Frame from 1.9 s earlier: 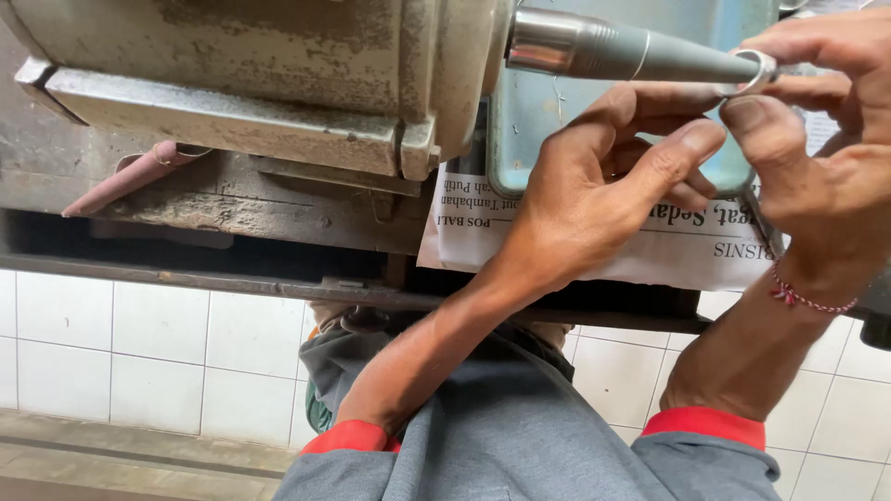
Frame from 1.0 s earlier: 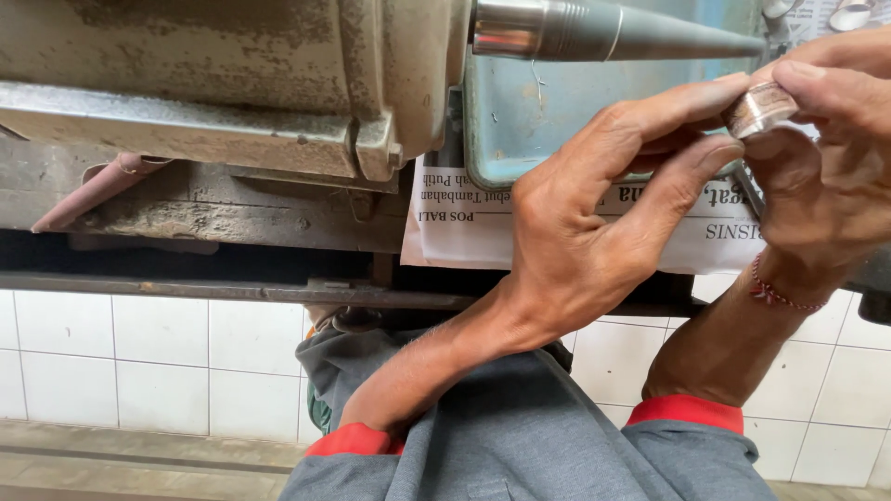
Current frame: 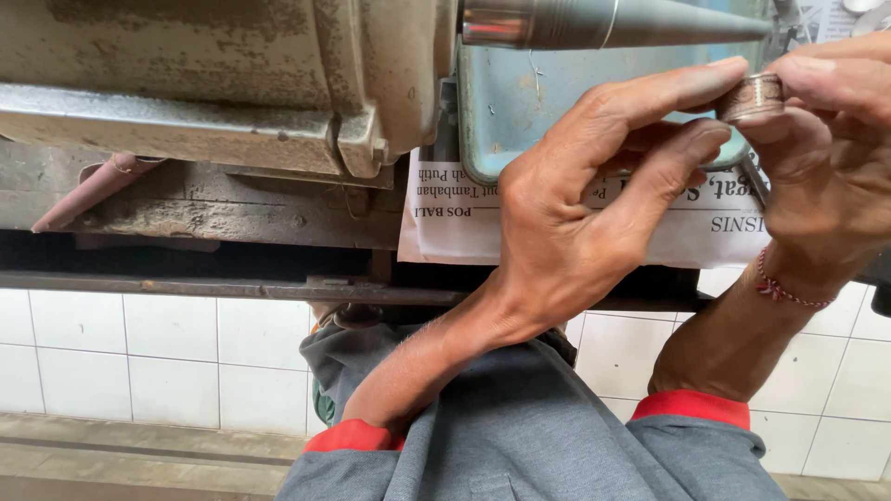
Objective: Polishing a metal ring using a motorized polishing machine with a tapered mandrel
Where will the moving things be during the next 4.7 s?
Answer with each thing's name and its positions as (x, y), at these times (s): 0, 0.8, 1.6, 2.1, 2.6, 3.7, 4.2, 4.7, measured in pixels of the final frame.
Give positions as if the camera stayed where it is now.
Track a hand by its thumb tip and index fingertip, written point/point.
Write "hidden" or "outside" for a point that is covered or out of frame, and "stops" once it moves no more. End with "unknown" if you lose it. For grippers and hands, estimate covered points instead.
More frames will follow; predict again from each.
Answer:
silver metal ring: (752, 97) (749, 97) (783, 29) (724, 24) (713, 23) stops
left hand: (712, 138)/(719, 75) (716, 130)/(722, 106) (708, 114)/(714, 76) (688, 114)/(701, 68) (683, 113)/(696, 65) (664, 88)/(662, 61) (677, 79)/(678, 47) (677, 76)/(682, 45)
right hand: (777, 98)/(800, 77) (744, 111)/(787, 66) (782, 45)/(821, 4) (735, 41)/(750, 0) (725, 34)/outside (714, 32)/(726, 1) (725, 36)/(725, 5) (730, 35)/outside

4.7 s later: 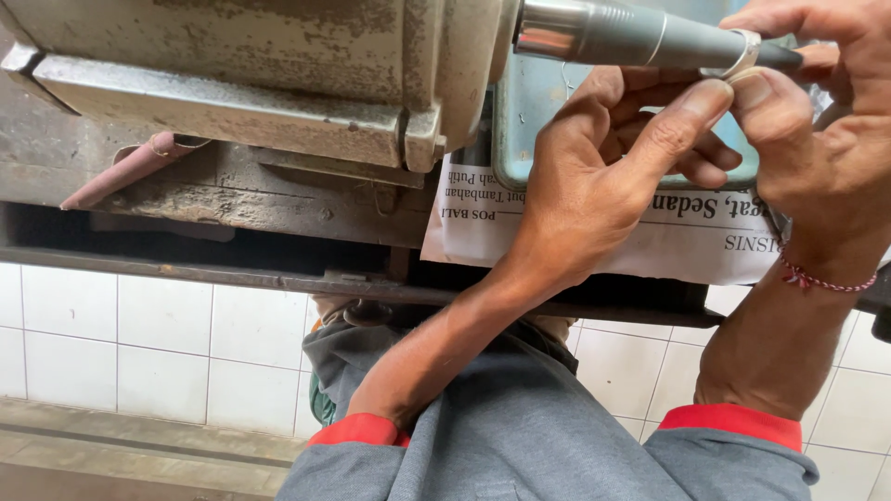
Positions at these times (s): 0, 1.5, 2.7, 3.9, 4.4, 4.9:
right hand: (758, 63)/(758, 28) (755, 62)/(749, 39) (750, 64)/(754, 33) (741, 65)/(743, 38) (758, 73)/(743, 36) (759, 73)/(737, 41)

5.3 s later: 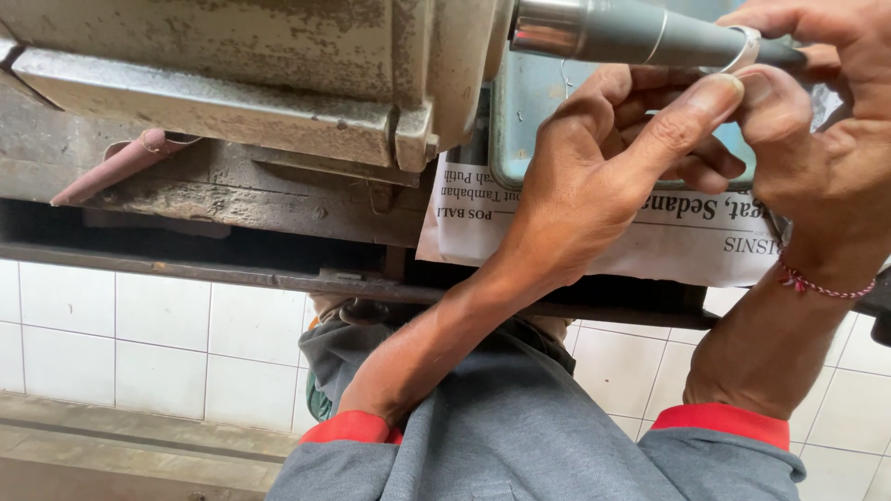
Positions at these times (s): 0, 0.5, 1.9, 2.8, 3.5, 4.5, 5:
silver metal ring: (742, 50) (746, 51) (816, 120) (806, 120) (789, 125) (783, 88) (791, 71)
left hand: (723, 95)/(735, 63) (723, 98)/(727, 77) (733, 161)/(762, 119) (733, 151)/(744, 89) (759, 146)/(779, 109) (766, 117)/(758, 94) (759, 103)/(761, 73)
right hand: (767, 69)/(749, 32) (768, 72)/(746, 35) (791, 125)/(842, 95) (805, 114)/(835, 97) (773, 131)/(819, 92) (790, 92)/(826, 56) (785, 72)/(829, 48)

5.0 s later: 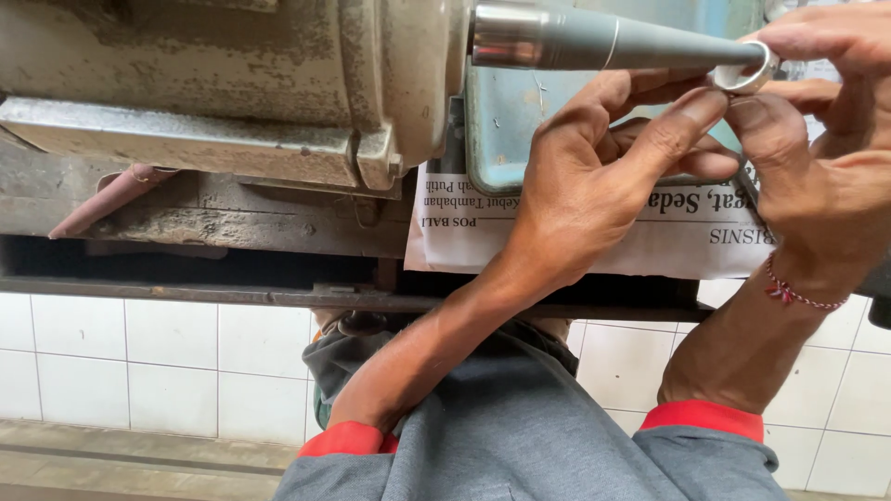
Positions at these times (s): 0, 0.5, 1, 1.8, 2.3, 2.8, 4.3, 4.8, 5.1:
silver metal ring: (745, 67) (710, 56) (704, 53) (700, 53) (696, 51) stops
left hand: (711, 101)/(717, 70) (678, 100)/(691, 53) (675, 93)/(686, 47) (675, 89)/(694, 52) (671, 87)/(695, 57) stops
right hand: (741, 68)/(781, 42) (709, 63)/(737, 22) (714, 61)/(723, 21) (718, 66)/(714, 22) (719, 62)/(709, 21) (712, 57)/(710, 16) (717, 63)/(706, 20) (713, 56)/(699, 20) (708, 55)/(701, 19)

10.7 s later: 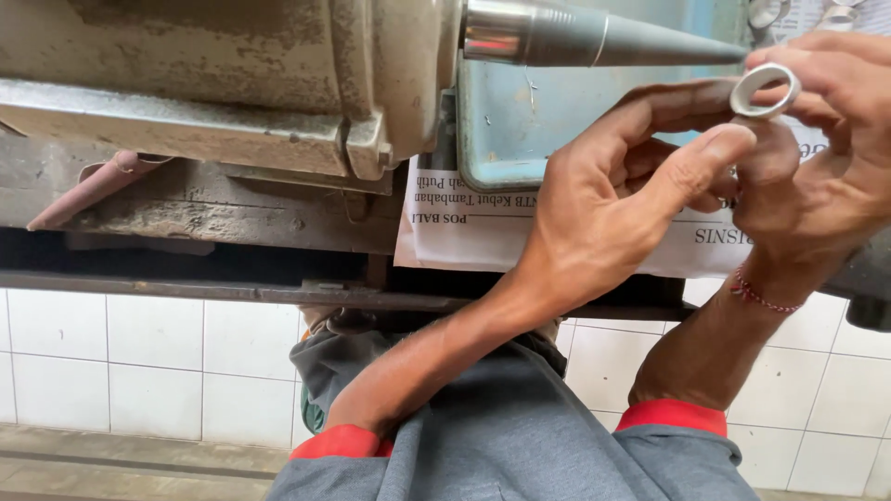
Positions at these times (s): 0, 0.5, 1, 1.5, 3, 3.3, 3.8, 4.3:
silver metal ring: (764, 90) (715, 131) (716, 130) (708, 132) (744, 77) (737, 66) (695, 55) (681, 56)
left hand: (734, 144)/(738, 96) (678, 167)/(688, 123) (662, 163)/(689, 128) (663, 158)/(685, 122) (699, 130)/(706, 84) (690, 125)/(697, 93) (664, 110)/(672, 74) (660, 92)/(673, 65)
right hand: (759, 113)/(773, 73) (733, 105)/(734, 96) (711, 123)/(722, 99) (714, 133)/(726, 101) (749, 92)/(785, 51) (744, 79)/(771, 44) (704, 59)/(716, 24) (694, 64)/(705, 27)

